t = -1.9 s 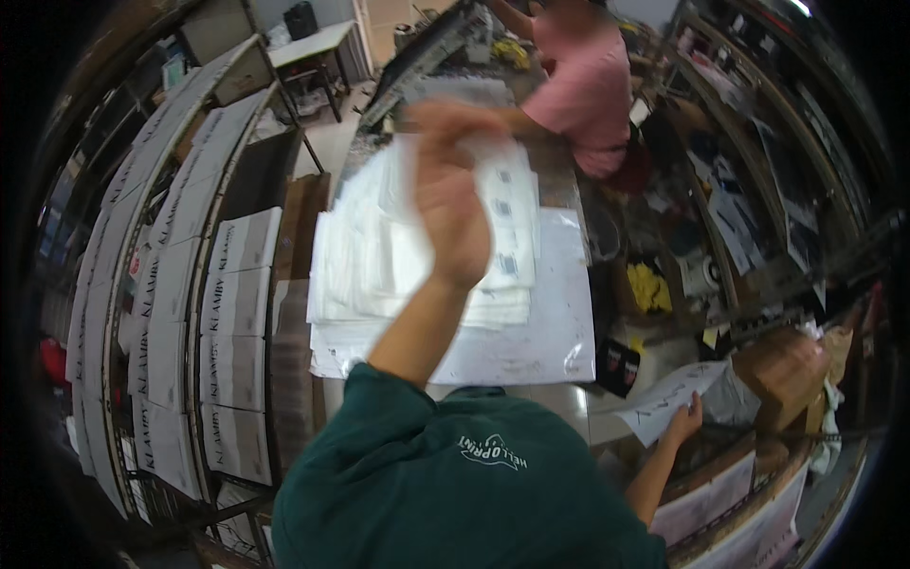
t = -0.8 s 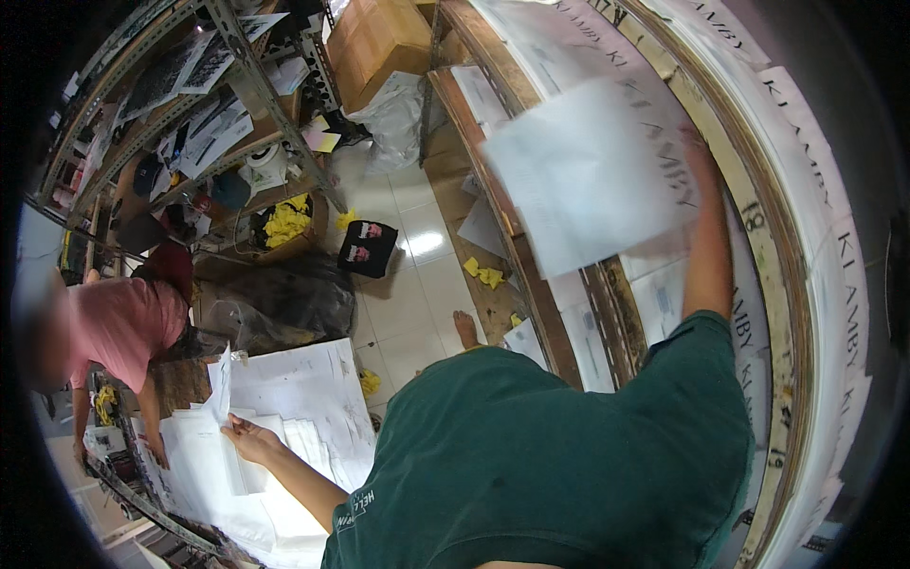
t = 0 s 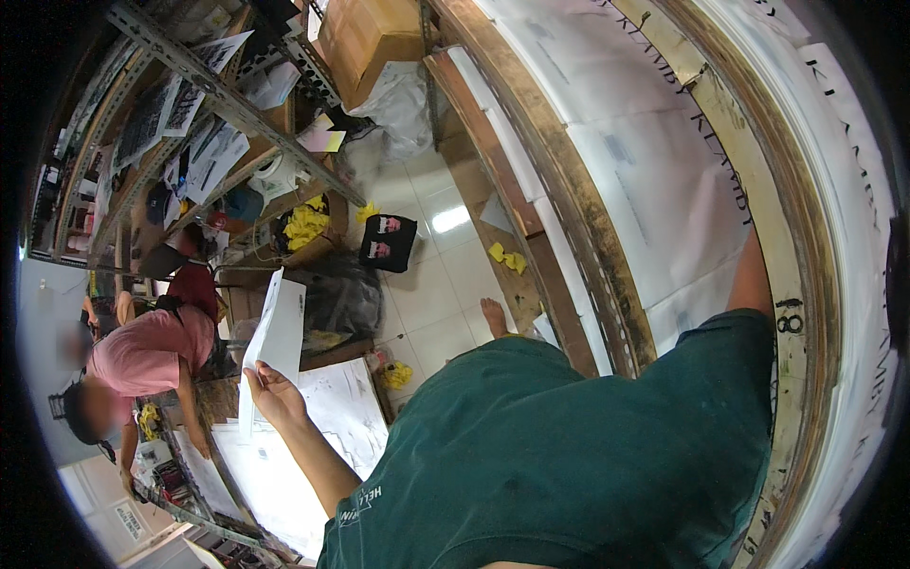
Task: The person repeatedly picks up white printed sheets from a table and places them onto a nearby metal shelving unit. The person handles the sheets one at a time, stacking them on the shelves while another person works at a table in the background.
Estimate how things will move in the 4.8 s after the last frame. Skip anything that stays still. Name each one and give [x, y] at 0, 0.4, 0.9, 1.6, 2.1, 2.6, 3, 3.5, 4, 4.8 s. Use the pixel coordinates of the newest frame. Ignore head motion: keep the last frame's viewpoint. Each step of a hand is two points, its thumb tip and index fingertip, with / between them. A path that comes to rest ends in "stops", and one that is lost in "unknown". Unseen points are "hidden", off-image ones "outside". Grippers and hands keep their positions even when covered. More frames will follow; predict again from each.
white KLAMBY printed sheet: [663, 199] [657, 208] [640, 231] stops
white KLAMBY printed sheet: [274, 339] [297, 335] [294, 349] [291, 316] [328, 213] [331, 233] [320, 258] [309, 277] [318, 232] [589, 92]
white KLAMBY printed sheet: hidden hidden hidden hidden hidden [202, 519] [202, 519] [202, 519] [265, 432] [248, 268]
left hand: [244, 371]/[254, 365] [255, 371]/[266, 365] [264, 370]/[273, 365] [331, 325]/[345, 306] [331, 418]/[338, 405] [289, 423]/[294, 407] [288, 452]/[291, 442] [279, 496]/[287, 474] [285, 452]/[288, 443] [235, 317]/[243, 314]
right hand: [757, 166]/[761, 154] [674, 185]/[683, 166] [637, 166]/[650, 137] [337, 289]/[325, 262] [356, 174]/[347, 158] [362, 170]/[342, 157] [356, 207]/[339, 190] [344, 206]/[325, 193] [361, 167]/[340, 155] [663, 58]/[660, 46]

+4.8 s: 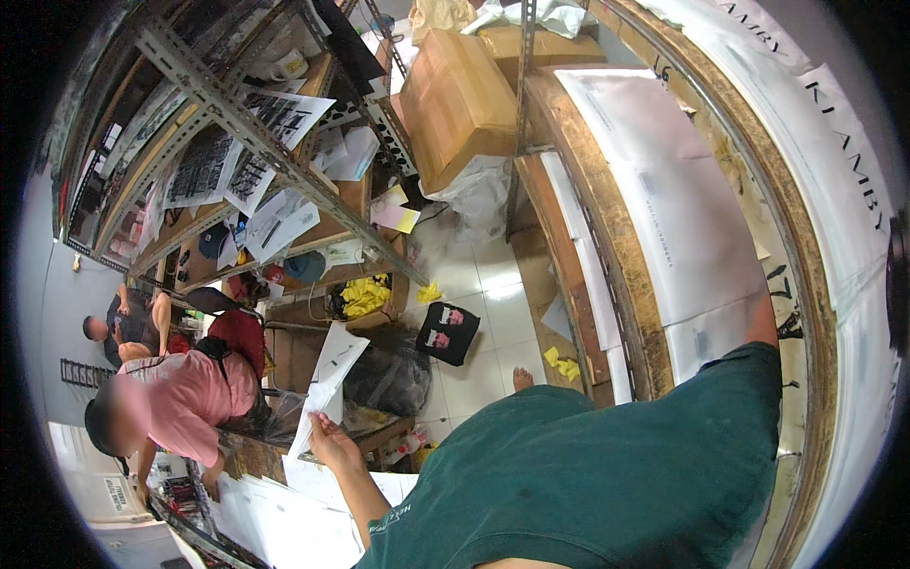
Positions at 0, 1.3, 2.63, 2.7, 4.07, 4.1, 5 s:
white KLAMBY printed sheet: [330, 381] [360, 394] [434, 385] [429, 371] [399, 382] [402, 380] [387, 372]
left hand: [306, 417]/[315, 415] [322, 416]/[330, 411] [360, 476]/[368, 466] [357, 480]/[364, 469] [332, 503]/[339, 491] [331, 502]/[338, 490] [335, 521]/[339, 506]
right hand: [765, 216]/[765, 199] [574, 197]/[569, 166] [467, 323]/[459, 305] [476, 313]/[470, 296] [430, 339]/[413, 325] [433, 339]/[416, 324] [389, 330]/[369, 318]

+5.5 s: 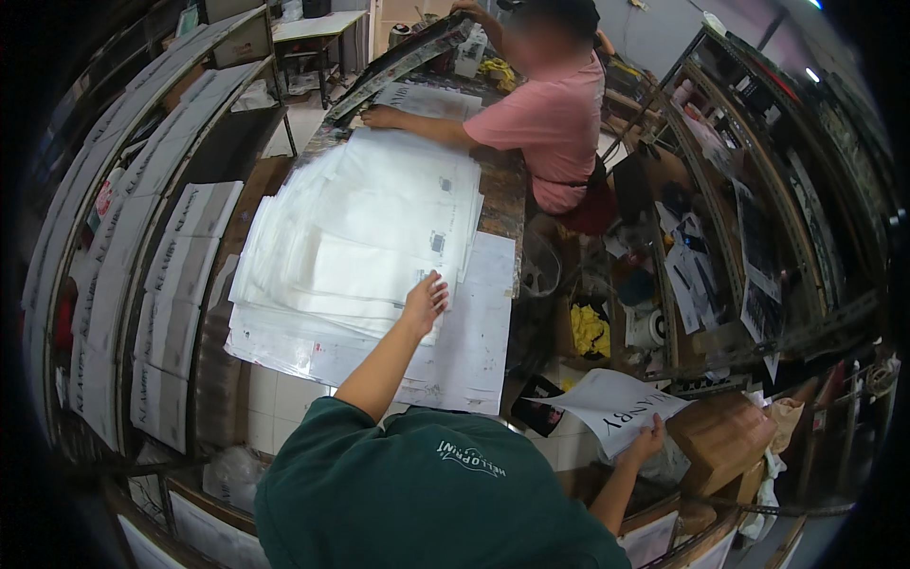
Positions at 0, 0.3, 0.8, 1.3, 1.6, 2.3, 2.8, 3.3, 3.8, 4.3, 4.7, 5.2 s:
white KLAMBY printed sheet: [611, 407] [621, 420] [632, 441] [701, 522] outside outside outside outside stops
white KLAMBY printed sheet: [427, 104] [427, 104] [445, 260] [643, 352] [668, 377] [685, 416] [673, 415] [674, 423] [680, 405] [623, 409] [608, 397] [613, 414]
left hand: [434, 272]/[441, 278] [399, 224]/[408, 234] [398, 240]/[400, 237] [562, 310]/[557, 315] [596, 332]/[586, 334] [644, 357]/[638, 360] [631, 355]/[627, 359] [624, 355]/[619, 361] [609, 362]/[607, 362] [615, 392]/[615, 399] [542, 371]/[545, 381] [433, 271]/[443, 278]
right hand: [643, 429]/[656, 413] [647, 438]/[657, 422] [649, 461]/[664, 442] outside/[734, 564] outside outside outside outside [716, 478]/[727, 466] [612, 410]/[619, 389] [642, 401]/[651, 393] [645, 434]/[659, 419]

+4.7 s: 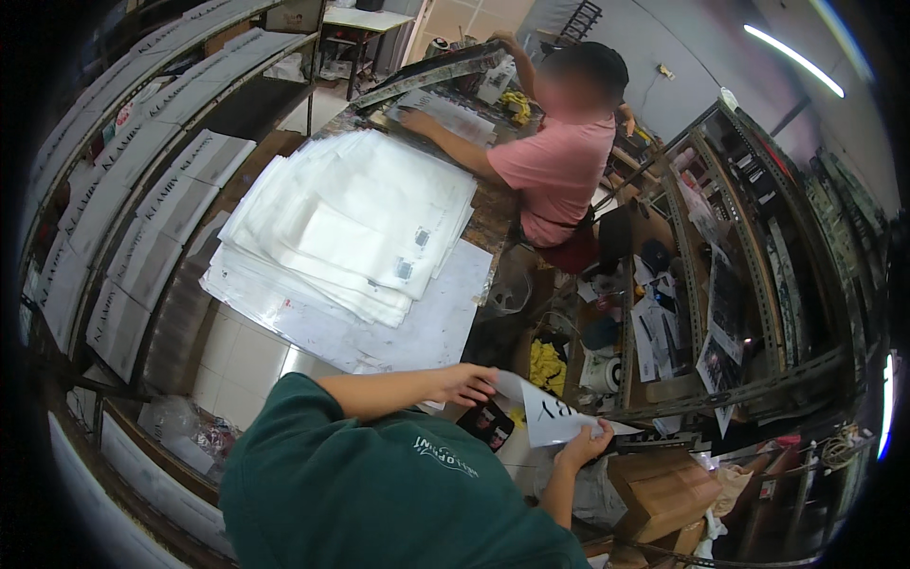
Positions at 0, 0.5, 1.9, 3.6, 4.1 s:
white KLAMBY printed sheet: [555, 413] [558, 436] outside outside outside
white KLAMBY printed sheet: [448, 117] [448, 117] [569, 422] [575, 444] [588, 416]
left hand: [495, 371]/[496, 386] [413, 257]/[420, 269] [538, 408]/[532, 413] [531, 420]/[528, 421] [537, 431]/[533, 438]
right hand: [588, 428]/[599, 422] [587, 462]/[603, 450] outside [570, 545]/[578, 548] [534, 447]/[547, 436]

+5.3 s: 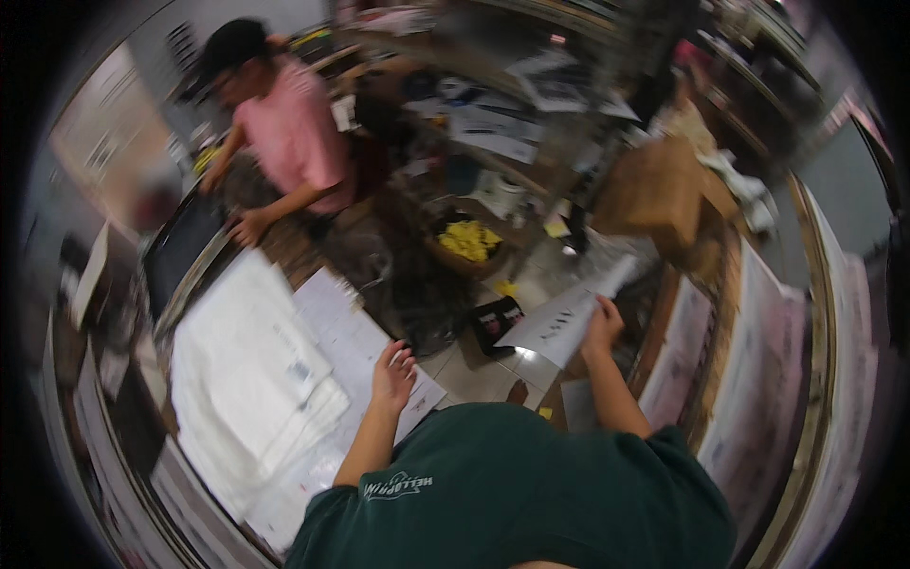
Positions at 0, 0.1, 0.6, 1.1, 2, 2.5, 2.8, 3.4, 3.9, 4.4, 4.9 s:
white KLAMBY printed sheet: [566, 316] [578, 319] [579, 325] [540, 315] [575, 317] [661, 396] [674, 411] [669, 387] [654, 415] stops
white KLAMBY printed sheet: hidden hidden [187, 255] [187, 255] [361, 314] [518, 304] [525, 349] [537, 367] [531, 362] [530, 362] [525, 402]
left hand: [391, 344]/[403, 344] [386, 344]/[396, 345] [314, 353]/[326, 349] [269, 382]/[278, 378] [373, 326]/[387, 321] [506, 333]/[529, 338] [511, 351]/[526, 359] [514, 360]/[526, 371] [508, 358]/[522, 369] [502, 361]/[516, 374] [506, 400]/[516, 416]
right hand: [598, 309]/[599, 297] [594, 309]/[595, 297] [593, 306]/[594, 292] [567, 287]/[568, 269] [623, 359]/[623, 345] [709, 439]/[708, 440] [722, 444]/[721, 444] [690, 420]/[700, 426] [666, 424]/[680, 427] [651, 392]/[663, 391] [521, 413]/[530, 397]

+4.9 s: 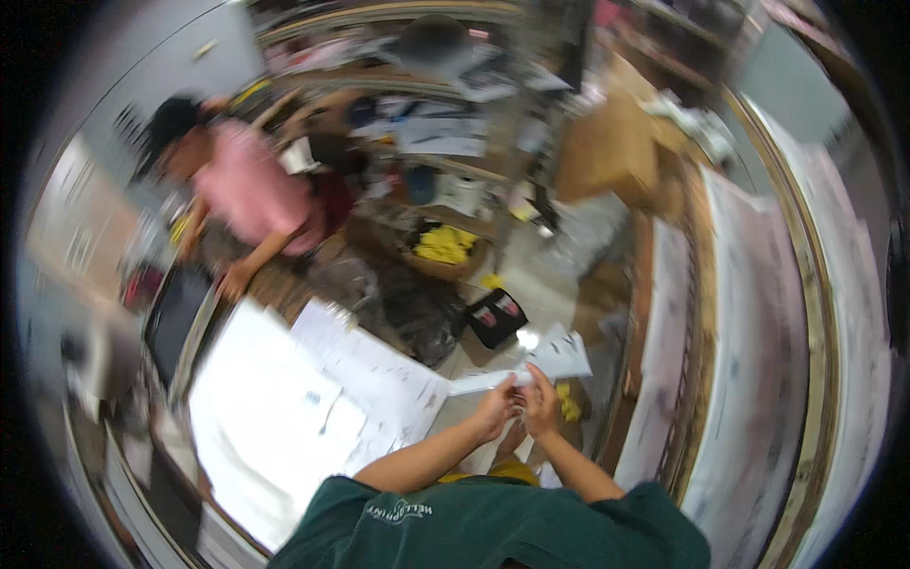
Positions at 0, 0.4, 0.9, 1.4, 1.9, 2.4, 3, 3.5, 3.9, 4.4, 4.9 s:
white KLAMBY printed sheet: [526, 366] [505, 407] [506, 388] [486, 438] [552, 416] [651, 441] [657, 432] [650, 425] [650, 425] [650, 425] hidden
white KLAMBY printed sheet: hidden [169, 339] [169, 339] [169, 339] [350, 375] [493, 398] [528, 446] [517, 444] [526, 437] [504, 446] [512, 483]
left hand: [512, 374]/[526, 388] [426, 434]/[448, 444] [287, 425]/[303, 419] [248, 391]/[266, 385] [354, 388]/[372, 385] [489, 442]/[505, 440] [504, 458]/[512, 460] [498, 460]/[506, 462] [498, 443]/[505, 449] [477, 436]/[489, 439] [410, 497]/[427, 500]
right hand: [529, 383]/[534, 366] [555, 355]/[570, 337] [558, 348]/[560, 331] [589, 402]/[589, 379] [625, 435]/[626, 419] [716, 469]/[722, 467] [705, 444]/[720, 441] [671, 422]/[688, 418] [622, 435]/[633, 429] [495, 448]/[498, 430] [550, 441]/[559, 429]

